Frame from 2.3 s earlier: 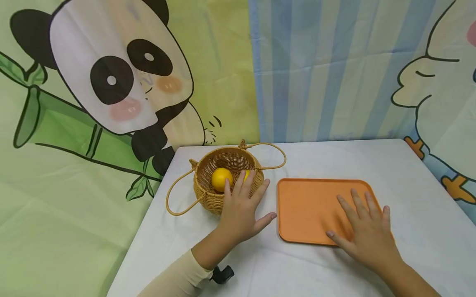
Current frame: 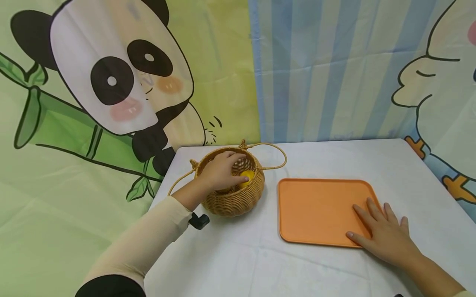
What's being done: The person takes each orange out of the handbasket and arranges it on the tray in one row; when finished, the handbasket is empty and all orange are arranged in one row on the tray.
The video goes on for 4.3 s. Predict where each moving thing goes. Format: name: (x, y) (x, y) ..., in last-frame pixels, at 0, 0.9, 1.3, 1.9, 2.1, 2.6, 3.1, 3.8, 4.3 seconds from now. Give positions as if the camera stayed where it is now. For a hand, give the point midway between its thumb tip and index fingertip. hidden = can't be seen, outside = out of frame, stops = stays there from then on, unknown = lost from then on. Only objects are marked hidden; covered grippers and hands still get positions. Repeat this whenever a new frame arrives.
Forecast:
left hand: (245, 167) (242, 166) (243, 166) (248, 172) (248, 173) (247, 172) (249, 176) (249, 179) (249, 180)
right hand: (351, 220) (353, 220) (355, 221) (357, 222) (357, 223) stops

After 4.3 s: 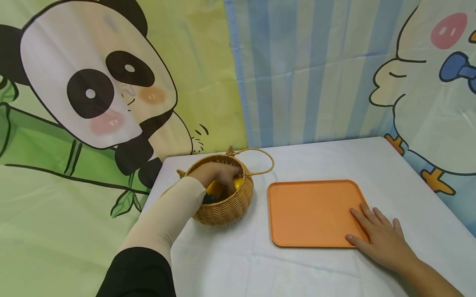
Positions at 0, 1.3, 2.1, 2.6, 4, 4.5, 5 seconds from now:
yellow orange: (235, 184) (234, 181) (229, 178) (230, 162) (279, 150) (299, 154) (317, 163)
left hand: (238, 187) (237, 185) (229, 177) (228, 160) (277, 146) (297, 150) (316, 160)

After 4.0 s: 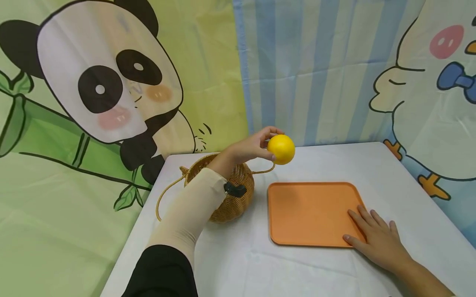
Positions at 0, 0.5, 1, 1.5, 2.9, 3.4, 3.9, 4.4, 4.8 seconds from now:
yellow orange: (281, 149) (301, 154) (317, 163) (326, 170) (341, 184) (346, 188) (350, 185) stops
left hand: (279, 146) (299, 151) (316, 160) (325, 167) (341, 182) (348, 185) (351, 182) (353, 182) (354, 177)

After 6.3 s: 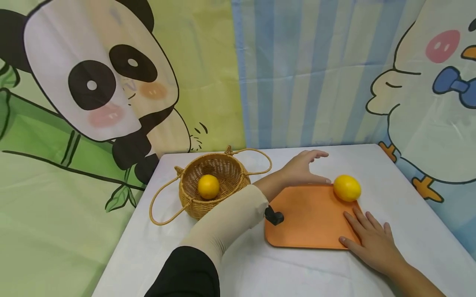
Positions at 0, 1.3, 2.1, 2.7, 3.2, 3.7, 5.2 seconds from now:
left hand: (330, 169) (295, 159) (271, 155) (252, 152) (235, 161) (230, 174) (217, 186)

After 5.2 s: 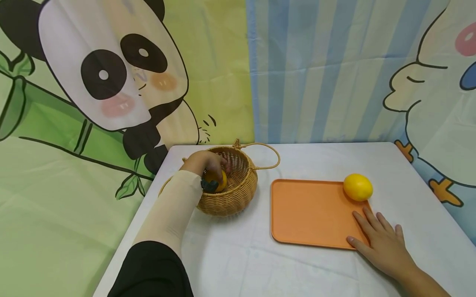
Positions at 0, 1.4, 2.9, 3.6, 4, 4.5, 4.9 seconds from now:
yellow orange: (216, 180) (227, 172) (244, 156) (260, 154) (274, 157) (288, 163) (295, 167)
left hand: (224, 179) (232, 170) (246, 150) (263, 147) (277, 152) (292, 158) (298, 163)

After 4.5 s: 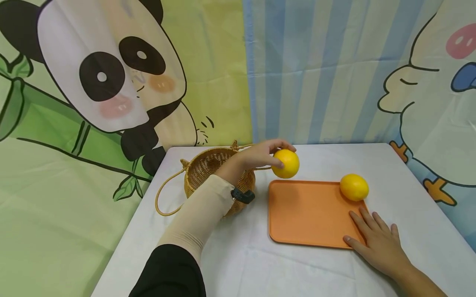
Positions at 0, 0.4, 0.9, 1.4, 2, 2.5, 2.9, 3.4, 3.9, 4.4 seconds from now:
yellow orange: (285, 163) (291, 167) (299, 171) (302, 181) (300, 186) stops
left hand: (289, 159) (294, 163) (303, 169) (306, 178) (305, 184) stops

